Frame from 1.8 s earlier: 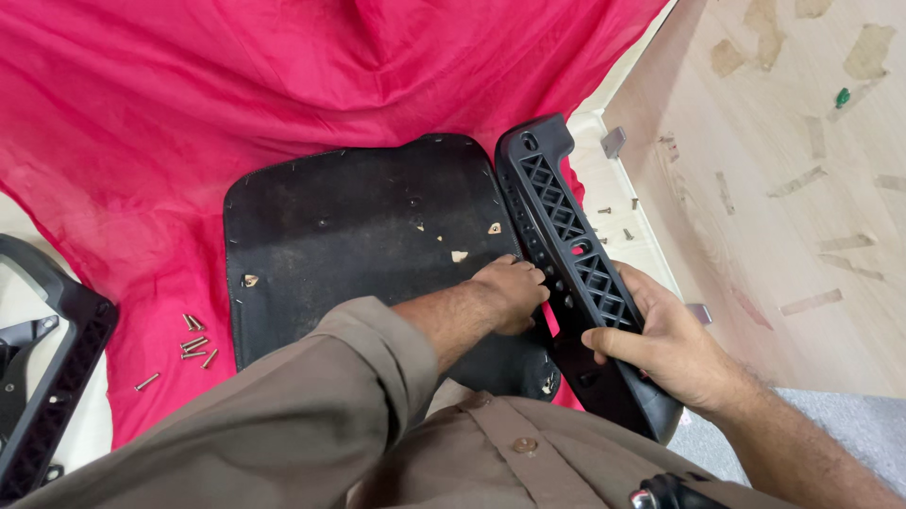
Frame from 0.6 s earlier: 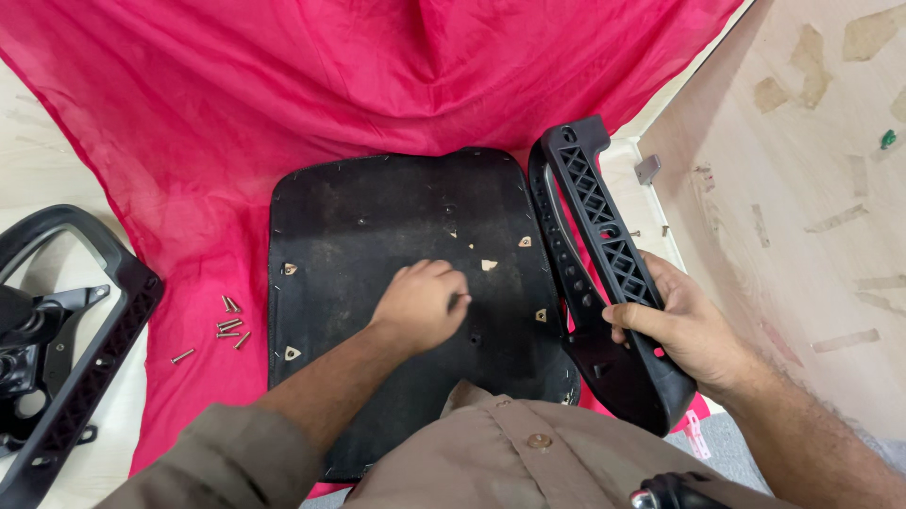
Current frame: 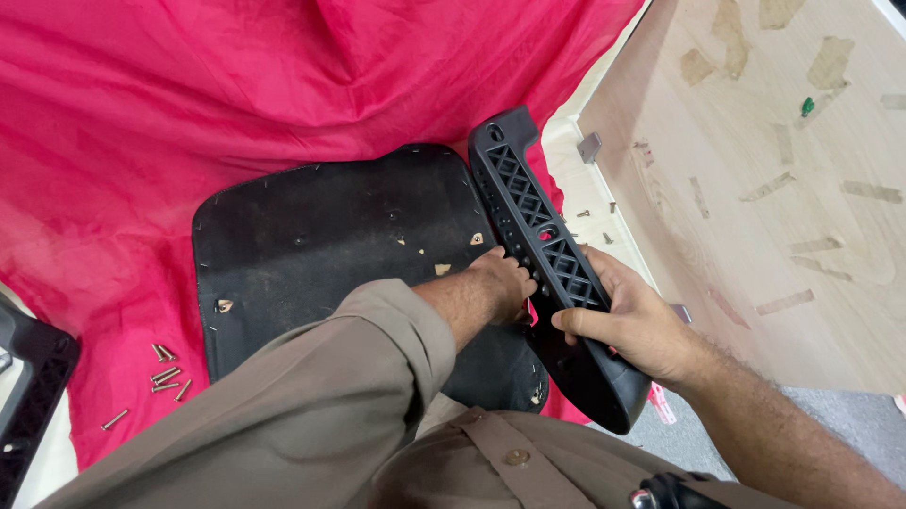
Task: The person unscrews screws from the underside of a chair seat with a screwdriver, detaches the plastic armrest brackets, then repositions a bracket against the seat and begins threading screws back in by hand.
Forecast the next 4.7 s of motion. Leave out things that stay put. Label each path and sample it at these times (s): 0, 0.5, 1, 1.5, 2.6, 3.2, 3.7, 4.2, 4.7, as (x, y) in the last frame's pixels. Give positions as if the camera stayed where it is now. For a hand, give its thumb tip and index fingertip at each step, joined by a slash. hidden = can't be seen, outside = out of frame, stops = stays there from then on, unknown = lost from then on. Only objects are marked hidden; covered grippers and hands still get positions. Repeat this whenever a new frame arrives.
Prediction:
black padded chair seat: (354, 280) (358, 269) (355, 258) (401, 322) (381, 301) (373, 306) (369, 311) (437, 278) (488, 270)
black plastic lattice armrest bracket: (549, 245) (547, 241) (552, 238) (537, 241) (517, 246) (486, 250) (485, 250) (544, 186) (567, 115)
left hand: (526, 319)/(526, 290) (528, 331)/(529, 286) (487, 354)/(495, 295) (486, 345)/(541, 290) (267, 355)/(205, 380) (265, 388)/(236, 433) (259, 384)/(246, 421) (356, 398)/(340, 425) (475, 414)/(486, 455)
right hand: (560, 323)/(549, 262) (561, 319)/(547, 257) (565, 309)/(549, 257) (549, 305)/(539, 263) (537, 290)/(511, 251) (494, 309)/(493, 219) (471, 273)/(468, 278) (541, 217)/(532, 220) (596, 165)/(557, 123)

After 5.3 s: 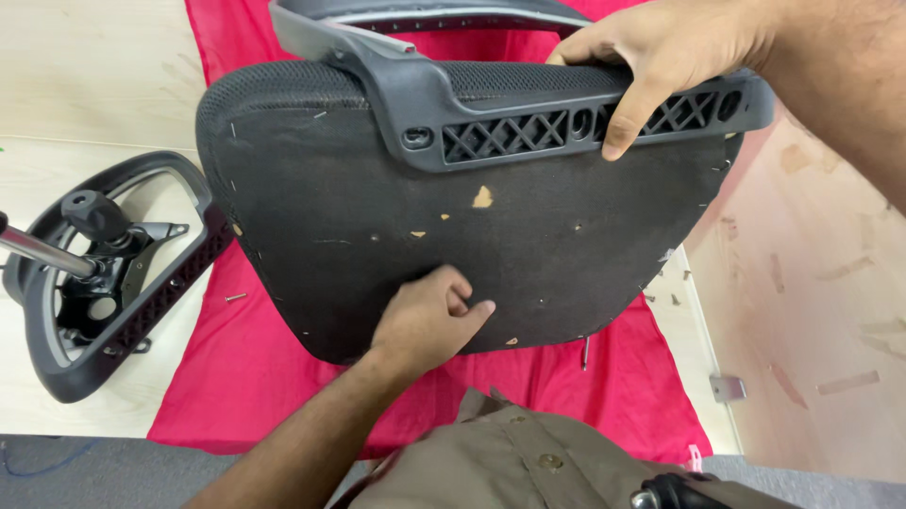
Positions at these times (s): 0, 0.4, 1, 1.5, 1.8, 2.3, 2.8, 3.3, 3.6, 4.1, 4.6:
black padded chair seat: (474, 219) (488, 205) (478, 162) (492, 169) (492, 172) (485, 170) (488, 173) (475, 173) (475, 170) (471, 172) (462, 161)
black plastic lattice armrest bracket: (573, 120) (549, 116) (553, 121) (562, 113) (566, 115) (563, 127) (565, 148) (583, 167) (577, 152) (572, 152) (577, 144)
left hand: (486, 310)/(454, 314) (439, 176)/(439, 53) (452, 164)/(446, 40) (441, 154)/(438, 20) (431, 154)/(432, 33) (432, 161)/(456, 6) (429, 158)/(464, 16) (445, 176)/(479, 26) (428, 171)/(471, 48) (428, 177)/(488, 66) (558, 127)/(637, 35)
right hand: (608, 165)/(559, 112) (572, 157)/(539, 90) (582, 157)/(565, 65) (581, 159)/(582, 31) (659, 178)/(633, 50) (704, 189)/(768, 119) (691, 206)/(777, 145) (701, 207)/(787, 160) (710, 190)/(799, 132) (705, 191)/(726, 72) (695, 193)/(733, 77)

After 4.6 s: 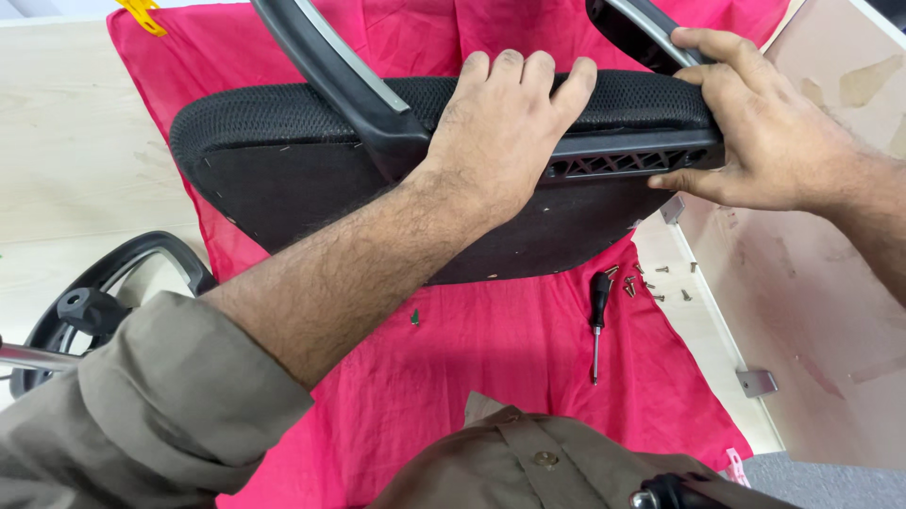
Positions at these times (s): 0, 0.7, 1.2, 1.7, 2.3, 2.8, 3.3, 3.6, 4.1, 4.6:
black padded chair seat: (439, 187) (435, 192) (436, 189) (426, 188) (417, 187) (431, 187) (427, 186) (419, 186) stops
metal screw: (295, 362) (295, 362) (295, 362) (295, 362) (289, 356) (474, 244) (546, 173) (536, 164) hidden hidden
left hand: (525, 143)/(582, 51) (521, 161)/(574, 66) (323, 352)/(314, 351) (305, 381)/(287, 374) (291, 372)/(278, 374) (485, 280)/(470, 275) (561, 190)/(537, 199) (542, 175)/(521, 186) (553, 177)/(525, 182) (550, 182)/(523, 175)
right hand: (665, 189)/(681, 78) (606, 197)/(607, 74) (617, 193)/(628, 75) (610, 202)/(621, 81) (608, 199)/(619, 77) (604, 195)/(613, 72) (605, 195)/(610, 71) (600, 198)/(604, 73) (600, 199)/(602, 71) (588, 193)/(601, 71)

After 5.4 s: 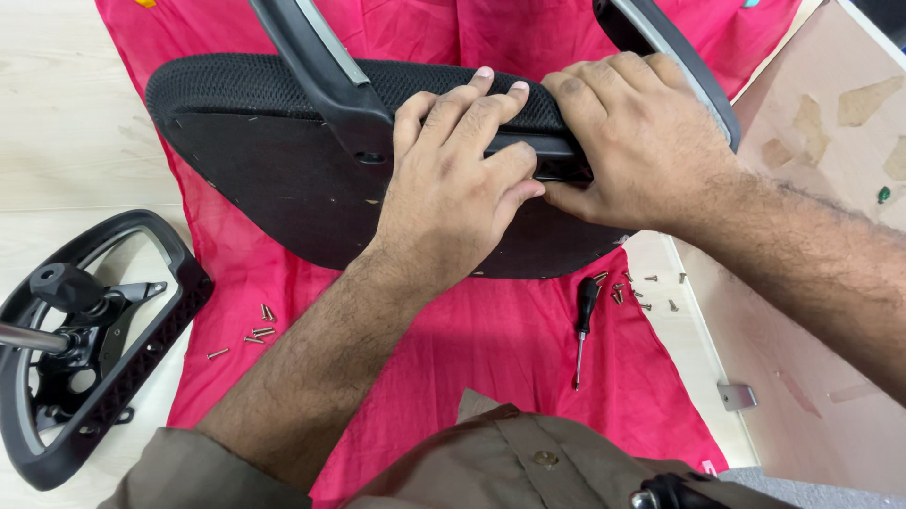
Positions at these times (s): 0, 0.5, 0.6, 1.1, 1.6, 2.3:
black plastic lattice armrest bracket: (534, 154) (535, 156) (536, 156) (533, 157) (535, 160) (533, 174)
left hand: (538, 188)/(521, 169) (545, 190)/(526, 172) (546, 192)/(528, 176) (540, 193)/(525, 173) (538, 187)/(520, 181) (537, 209)/(525, 191)
right hand: (545, 187)/(553, 81) (547, 193)/(556, 86) (547, 192)/(554, 87) (552, 190)/(556, 85) (549, 194)/(556, 82) (553, 203)/(553, 89)

